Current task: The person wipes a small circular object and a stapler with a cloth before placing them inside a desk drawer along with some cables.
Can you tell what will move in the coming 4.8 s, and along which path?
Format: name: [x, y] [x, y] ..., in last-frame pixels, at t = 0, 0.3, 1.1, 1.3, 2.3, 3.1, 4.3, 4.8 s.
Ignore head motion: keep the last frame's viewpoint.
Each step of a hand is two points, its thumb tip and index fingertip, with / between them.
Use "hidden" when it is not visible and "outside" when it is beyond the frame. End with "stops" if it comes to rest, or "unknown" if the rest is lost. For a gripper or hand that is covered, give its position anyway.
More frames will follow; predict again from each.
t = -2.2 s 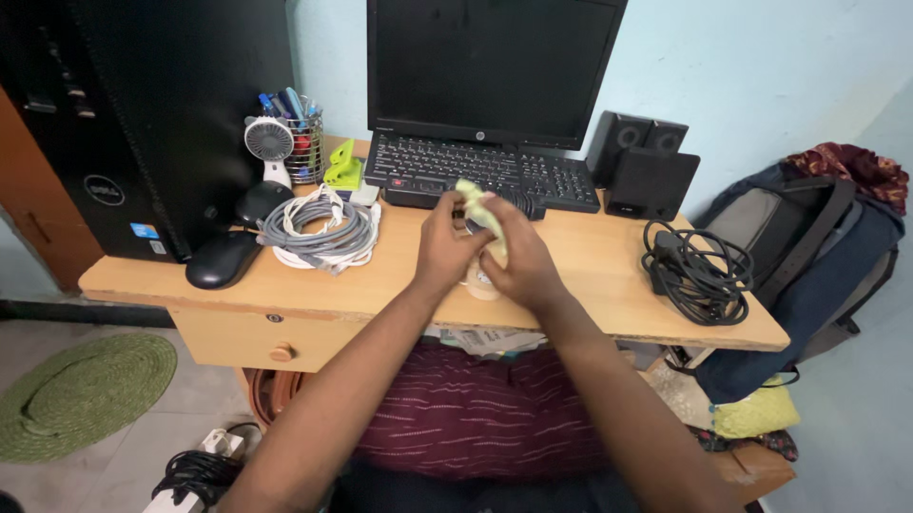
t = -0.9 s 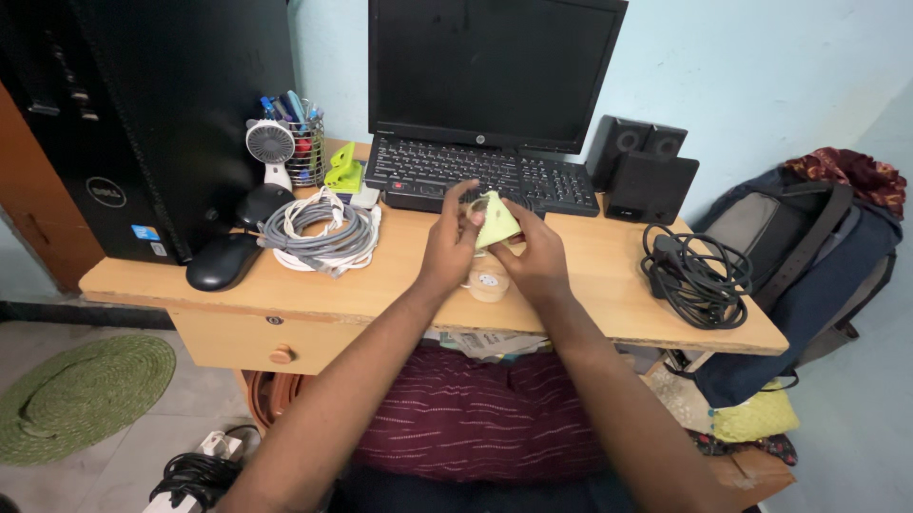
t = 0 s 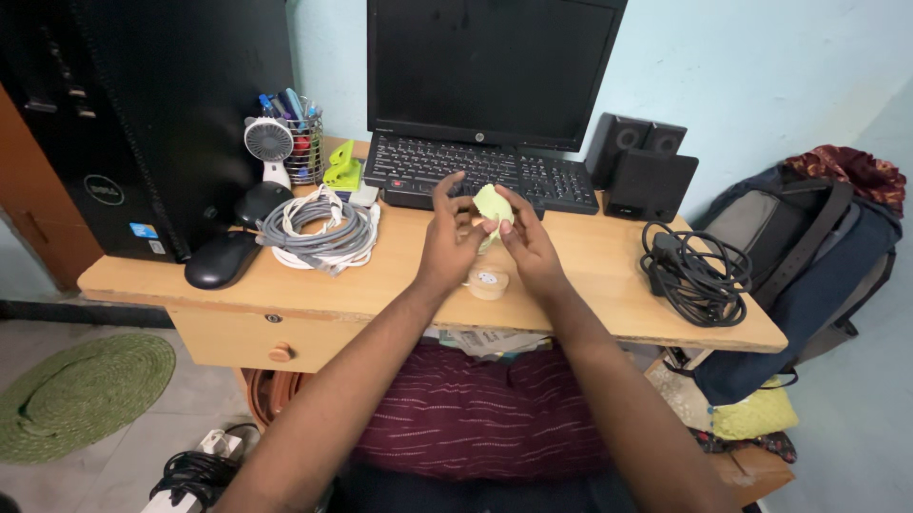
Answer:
light green cloth: [494, 207] [496, 215] [477, 223] [487, 219] [506, 226] [511, 225] [491, 215] [495, 221]
clear glass ball: [484, 217] [478, 209] [472, 224] [482, 223] [498, 232] [501, 232] [485, 228] [483, 226]
left hand: [494, 223]/[460, 171] [493, 230]/[479, 188] [494, 235]/[476, 201] [498, 235]/[477, 196] [510, 248]/[500, 187] [511, 244]/[499, 196] [506, 237]/[486, 199] [494, 241]/[484, 196]
right hand: [502, 224]/[498, 191] [504, 223]/[505, 199] [493, 232]/[481, 199] [494, 227]/[487, 197] [496, 227]/[496, 216] [490, 231]/[496, 209] [497, 223]/[488, 197] [494, 223]/[487, 197]

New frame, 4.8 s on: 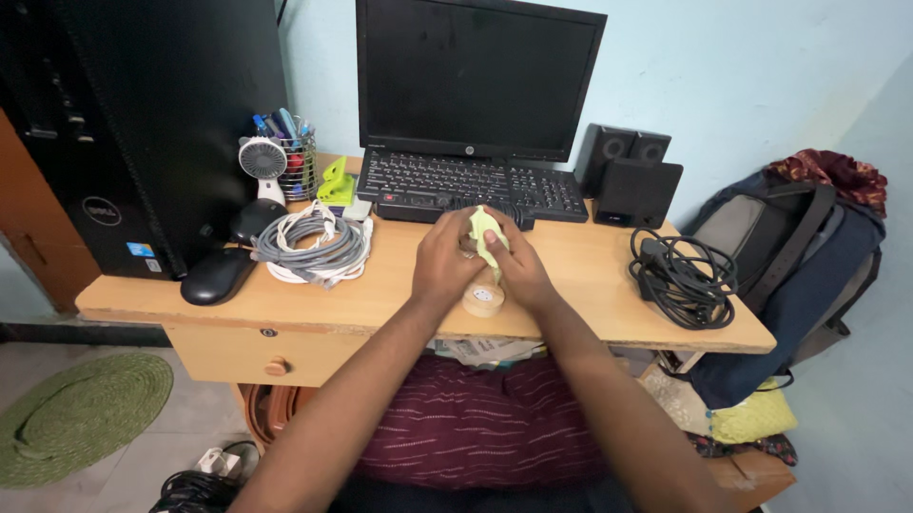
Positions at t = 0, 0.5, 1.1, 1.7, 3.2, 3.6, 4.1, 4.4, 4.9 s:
light green cloth: [486, 232] [499, 237] [511, 229] [526, 224] [493, 229] [480, 224] [487, 223] [503, 215] [503, 234]
clear glass ball: [475, 238] [485, 244] [495, 244] [504, 243] [491, 234] [487, 234] [482, 235] [495, 226] [506, 240]
left hand: [486, 252]/[476, 208] [497, 252]/[490, 212] [505, 261]/[496, 221] [514, 270]/[504, 224] [498, 251]/[484, 202] [484, 240]/[463, 193] [473, 216]/[463, 203] [461, 215]/[457, 215] [468, 296]/[456, 273]
right hand: [486, 235]/[479, 209] [501, 229]/[494, 237] [508, 224]/[500, 225] [517, 222]/[522, 218] [494, 224]/[481, 213] [473, 251]/[468, 229] [475, 254]/[483, 205] [488, 234]/[500, 200] [499, 237]/[501, 237]

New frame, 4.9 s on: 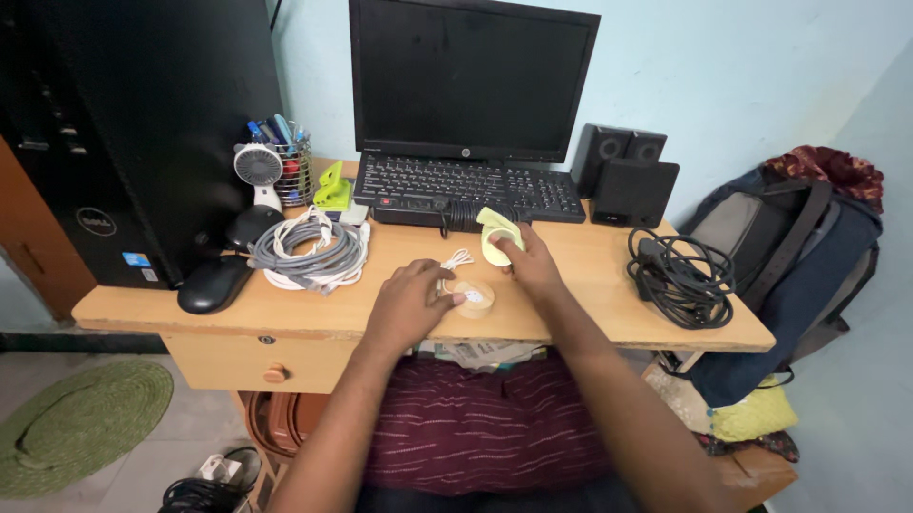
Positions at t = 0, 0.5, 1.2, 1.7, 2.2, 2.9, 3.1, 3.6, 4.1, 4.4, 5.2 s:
light green cloth: [498, 235] [484, 260] [482, 260] [528, 244] [533, 255] [532, 246] [538, 239] [416, 289] [424, 289] [487, 246] [477, 240]
clear glass ball: [501, 241] [475, 273] [485, 268] [489, 254] stops
round wooden lamp base: [472, 298] [469, 291] [478, 283] [488, 272] stops
thin white USB cable: [455, 262] [440, 265] [439, 270] [447, 285] [446, 287] stops
left hand: [464, 298]/[451, 275] [479, 317]/[446, 268] [471, 301]/[441, 268] [415, 286]/[436, 269] [416, 288]/[429, 271] [420, 293]/[428, 284] [421, 295]/[426, 268] [405, 287]/[414, 273] [408, 290]/[415, 275] stops
right hand: [494, 238]/[497, 239] [477, 286]/[471, 247] [496, 292]/[476, 244] [543, 242]/[540, 228] [538, 244]/[539, 241] [538, 235]/[542, 228] [554, 237]/[552, 223] [429, 299]/[429, 286] [440, 297]/[436, 284] [507, 251]/[499, 231] [490, 263]/[486, 242]

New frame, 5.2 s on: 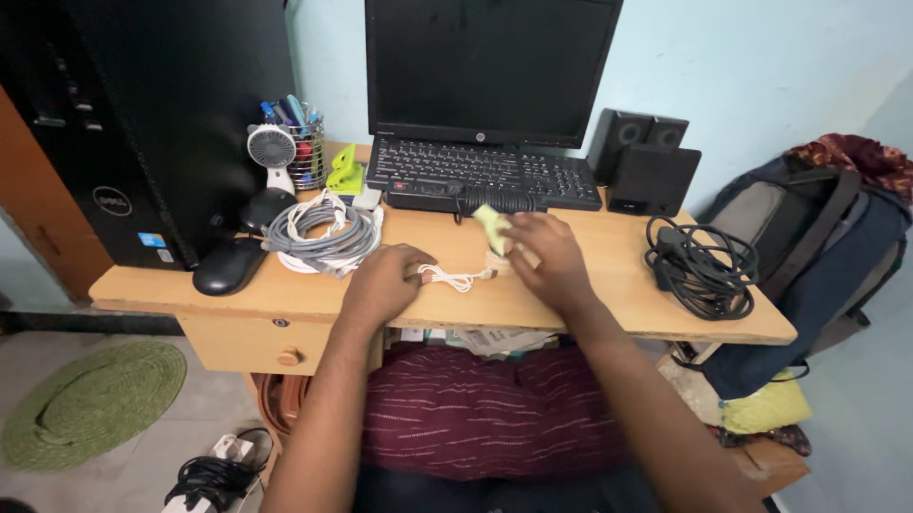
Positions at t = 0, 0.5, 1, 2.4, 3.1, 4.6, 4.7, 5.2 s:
light green cloth: [494, 227] [508, 219] [503, 232] [509, 233] [553, 219] [510, 243] [509, 240] [501, 239]
thin white USB cable: [455, 278] [461, 275] [470, 251] stops
left hand: [429, 278]/[432, 264] [428, 267]/[438, 251] [461, 276]/[462, 254] [449, 270]/[450, 249] stops
right hand: [507, 250]/[503, 229] [515, 234]/[523, 228] [521, 232]/[518, 219] [529, 240]/[524, 221] [566, 224]/[565, 209] [508, 253]/[505, 220] [506, 252]/[506, 218] [511, 246]/[506, 225]

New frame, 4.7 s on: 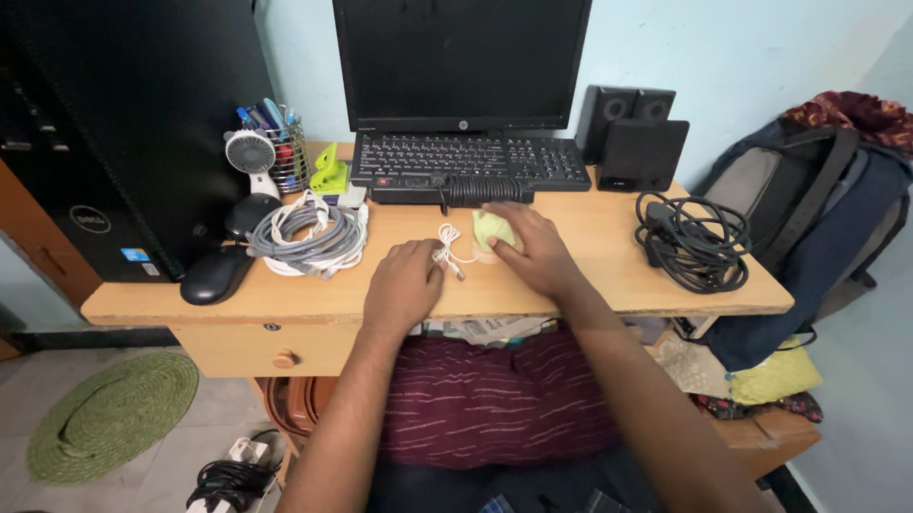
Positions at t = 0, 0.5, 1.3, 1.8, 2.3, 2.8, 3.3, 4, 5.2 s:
left hand: [439, 266]/[435, 247] [437, 268]/[436, 248] [439, 266]/[436, 246] [437, 267]/[435, 246] [438, 267]/[436, 246] [440, 266]/[436, 245] [452, 258]/[450, 244] [544, 427]/[575, 399] [484, 274]/[447, 209]

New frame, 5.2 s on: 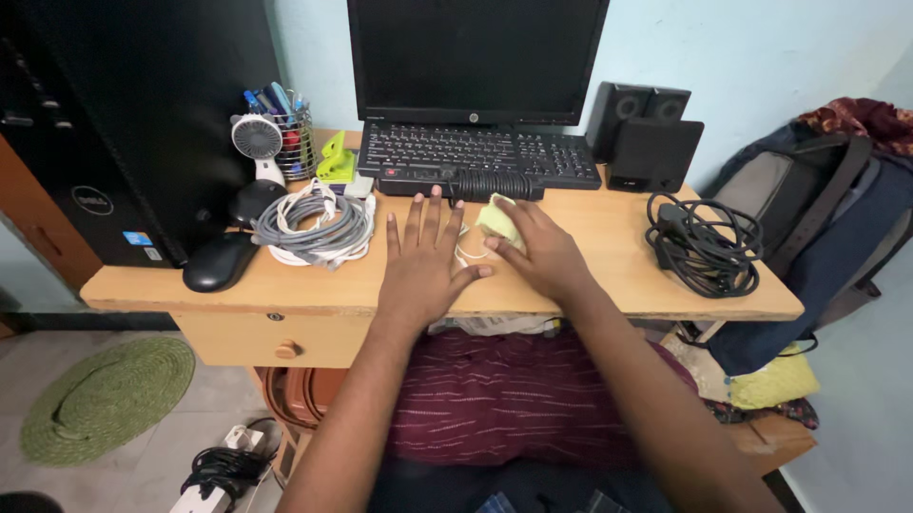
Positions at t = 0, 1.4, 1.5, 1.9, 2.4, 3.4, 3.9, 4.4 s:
right hand: [488, 240]/[494, 200] [485, 249]/[488, 205] [483, 254]/[484, 212] [481, 254]/[481, 215] [492, 242]/[498, 198] [495, 241]/[498, 208] [505, 226]/[507, 202] [497, 237]/[508, 202]

